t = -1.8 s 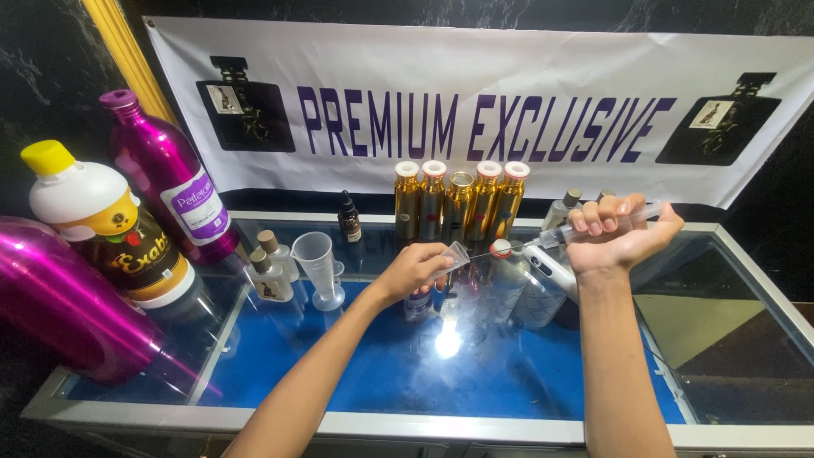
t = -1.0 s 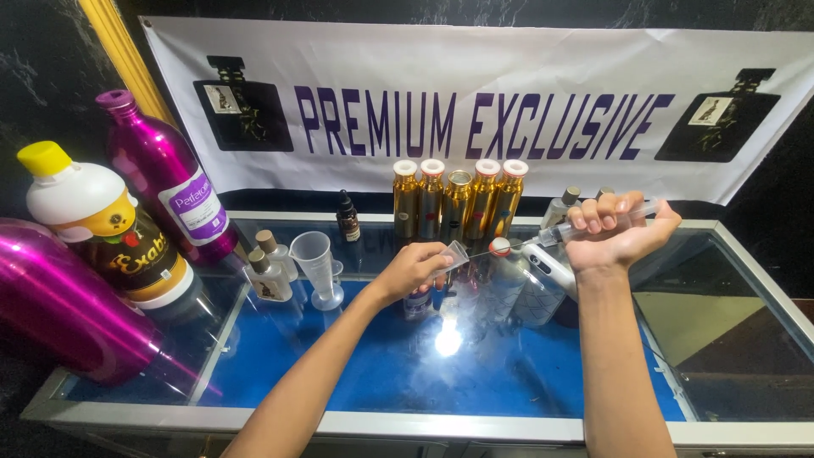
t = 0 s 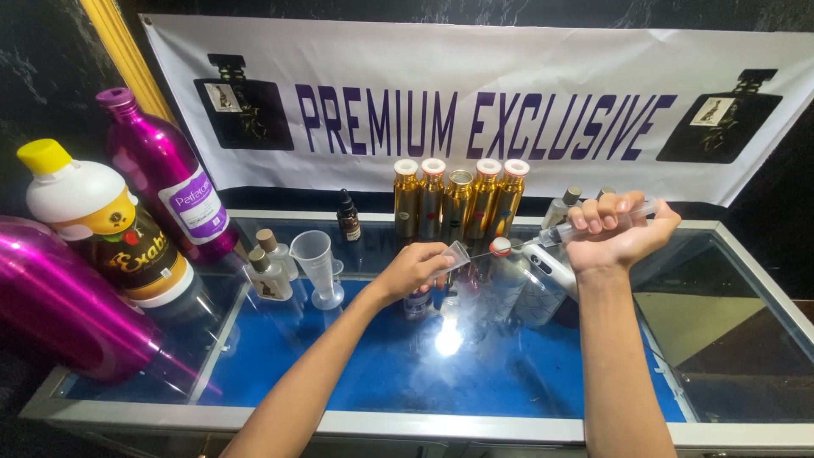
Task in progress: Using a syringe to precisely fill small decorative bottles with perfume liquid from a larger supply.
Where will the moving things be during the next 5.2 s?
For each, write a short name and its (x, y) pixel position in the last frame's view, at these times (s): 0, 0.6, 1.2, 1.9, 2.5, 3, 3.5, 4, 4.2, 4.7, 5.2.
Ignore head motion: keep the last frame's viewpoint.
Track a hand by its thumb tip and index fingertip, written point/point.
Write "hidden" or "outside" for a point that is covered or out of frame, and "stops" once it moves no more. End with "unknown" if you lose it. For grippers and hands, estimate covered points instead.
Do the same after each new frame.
right hand: (654, 200)/(619, 212) (652, 202)/(619, 211) (649, 201)/(619, 212) (647, 201)/(619, 211) (644, 203)/(619, 211) stops

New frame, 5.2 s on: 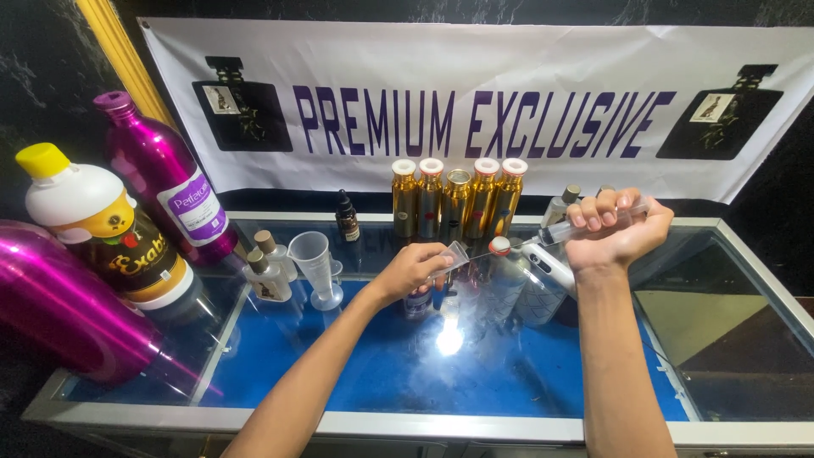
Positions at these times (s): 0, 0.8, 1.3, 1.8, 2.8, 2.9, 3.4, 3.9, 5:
small clear measuring cup: (448, 260) (447, 260) (446, 260) (444, 258) (440, 253) (441, 252) (440, 253) (440, 251) (373, 227)
left hand: (449, 259)/(451, 274) (450, 259)/(451, 274) (450, 260)/(451, 273) (456, 269)/(454, 271) (445, 270)/(448, 265) (442, 284)/(449, 267) (431, 305)/(423, 293) (453, 320)/(450, 290) (430, 244)/(420, 239)
right hand: (637, 201)/(621, 209) (639, 200)/(619, 208) (637, 201)/(620, 207) (641, 202)/(622, 203) (640, 207)/(628, 205) (638, 206)/(627, 206) (632, 204)/(627, 205) (633, 204)/(625, 204) (657, 200)/(618, 189)

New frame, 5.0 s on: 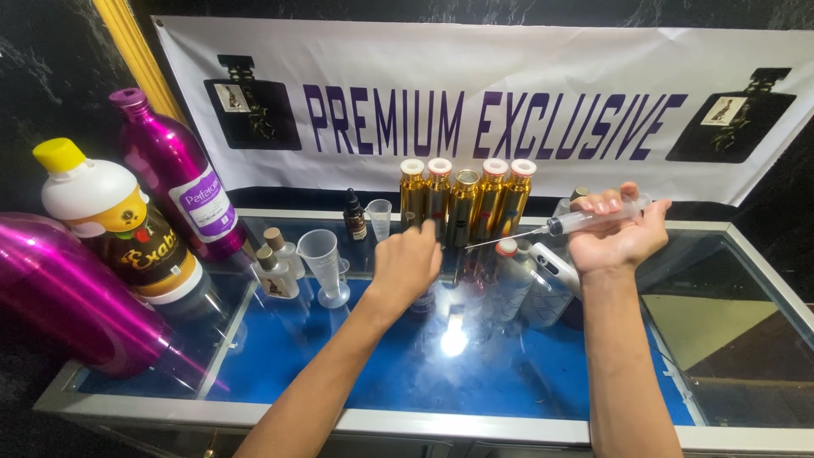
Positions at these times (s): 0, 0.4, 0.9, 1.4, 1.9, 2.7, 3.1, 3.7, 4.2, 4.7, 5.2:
gold bottle: (462, 206) (462, 206) (448, 231) (450, 247) (451, 264) (445, 277) stops
left hand: (436, 243)/(427, 238) (453, 231)/(460, 176) (468, 234)/(452, 208) (481, 246)/(464, 223) (489, 271)/(480, 242) (482, 260)/(476, 268) (483, 262)/(478, 269) stops
right hand: (667, 203)/(628, 191) (671, 206)/(632, 192) (677, 215)/(641, 193) (680, 206)/(638, 189) (682, 206)/(632, 192) (661, 200)/(628, 195) (662, 198)/(626, 193) (659, 195)/(619, 191) (651, 196)/(611, 190) (643, 194)/(607, 191) (636, 197)/(599, 192)

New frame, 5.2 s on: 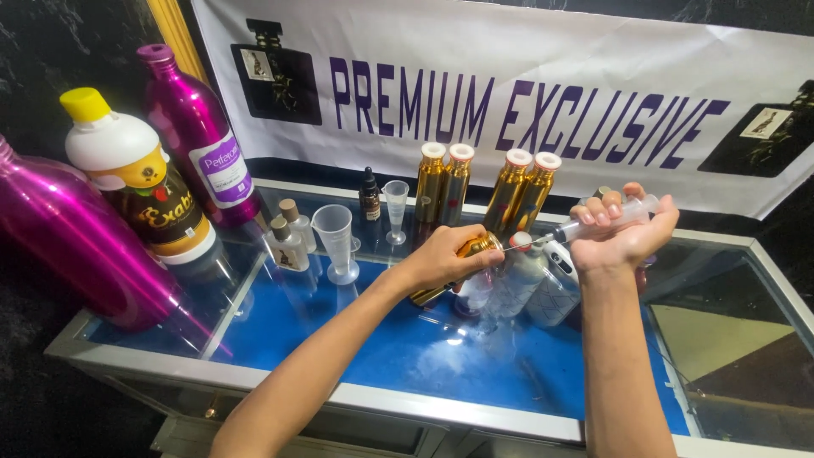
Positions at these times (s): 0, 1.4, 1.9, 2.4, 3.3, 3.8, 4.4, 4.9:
gold bottle: (458, 266) (456, 268) (455, 268) (455, 267) (451, 256) (448, 251) stops
white and red bottle stopper: (520, 240) (520, 240) (520, 240) (520, 240) (520, 240) (520, 240) (522, 239) (501, 194)
left hand: (501, 256)/(490, 260) (498, 258)/(488, 261) (497, 258)/(482, 262) (496, 258)/(483, 260) (486, 259)/(477, 240) (478, 248)/(460, 242) stops
right hand: (663, 199)/(626, 190) (652, 193)/(613, 188) (648, 191)/(606, 187) (653, 189)/(612, 186) (636, 162)/(625, 163) (508, 276)/(522, 259) (510, 242)/(520, 231) (489, 197)/(485, 175)

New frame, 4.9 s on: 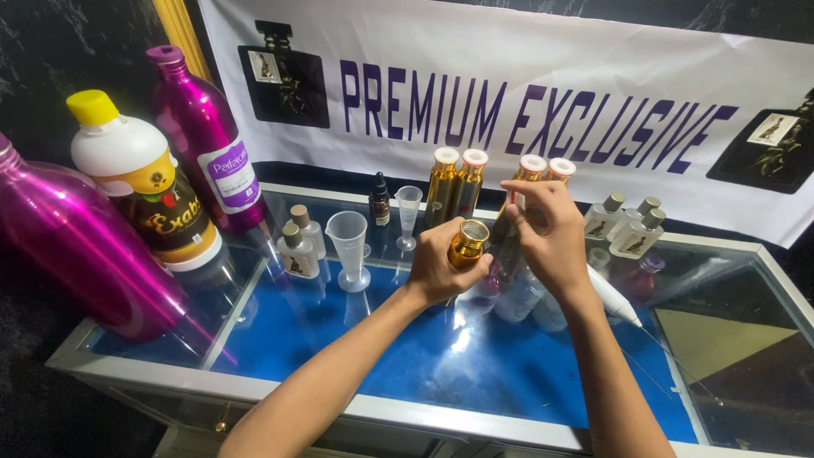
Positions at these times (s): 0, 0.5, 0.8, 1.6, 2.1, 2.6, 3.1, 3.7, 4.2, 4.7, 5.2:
gold bottle: (462, 256) (463, 252) (471, 253) (465, 245) (494, 213) (497, 205) (503, 191) (507, 179) (505, 175) stops
white and red bottle stopper: (519, 200) (478, 224) (487, 227) (471, 217) (505, 179) (504, 175) (506, 165) (507, 158) stops
left hand: (495, 256)/(475, 249) (496, 260)/(478, 244) (500, 262)/(483, 246) (493, 243)/(468, 226) (476, 261)/(474, 231) (458, 262)/(470, 235) (457, 264)/(474, 238) (459, 263)/(471, 241) (460, 269)/(463, 249) (472, 258)/(478, 256) (477, 255)/(481, 258)
right hand: (508, 202)/(504, 181) (474, 235)/(480, 224) (471, 241)/(475, 209) (458, 281)/(458, 270) (485, 243)/(494, 237) (474, 258)/(487, 250) (474, 251)/(482, 236) (475, 243)/(482, 230) (474, 243)/(483, 229) (458, 245)/(458, 238) (436, 261)/(438, 250)

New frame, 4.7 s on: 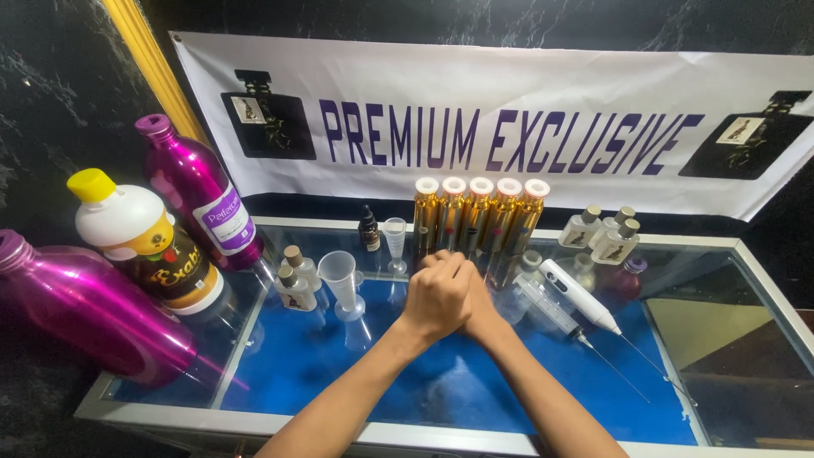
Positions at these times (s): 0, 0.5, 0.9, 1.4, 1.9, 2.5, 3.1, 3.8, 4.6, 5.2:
small clear measuring cup: (396, 242) (396, 241) (472, 237) (479, 238) (479, 238) (479, 238) (481, 238) (473, 241) (480, 234) (482, 238)
large clear measuring cup: (342, 284) (342, 284) (342, 284) (342, 284) (340, 283) (420, 237) (423, 242) (430, 243) (450, 254) (450, 257)
left hand: (456, 283)/(462, 280) (460, 281)/(464, 283) (457, 278)/(461, 283) (454, 275)/(454, 284) (448, 275)/(455, 285) (443, 267)/(445, 273) (437, 248)/(402, 206) (448, 248)/(429, 224) (464, 265)/(456, 229) (465, 268)/(456, 235)
right hand: (443, 269)/(444, 260) (424, 284)/(426, 272) (458, 285)/(462, 266) (450, 291)/(458, 284) (436, 294)/(439, 280) (427, 305)/(425, 279) (478, 240)/(492, 214) (463, 245)/(478, 224) (473, 240)/(475, 216) (475, 246)/(479, 228)

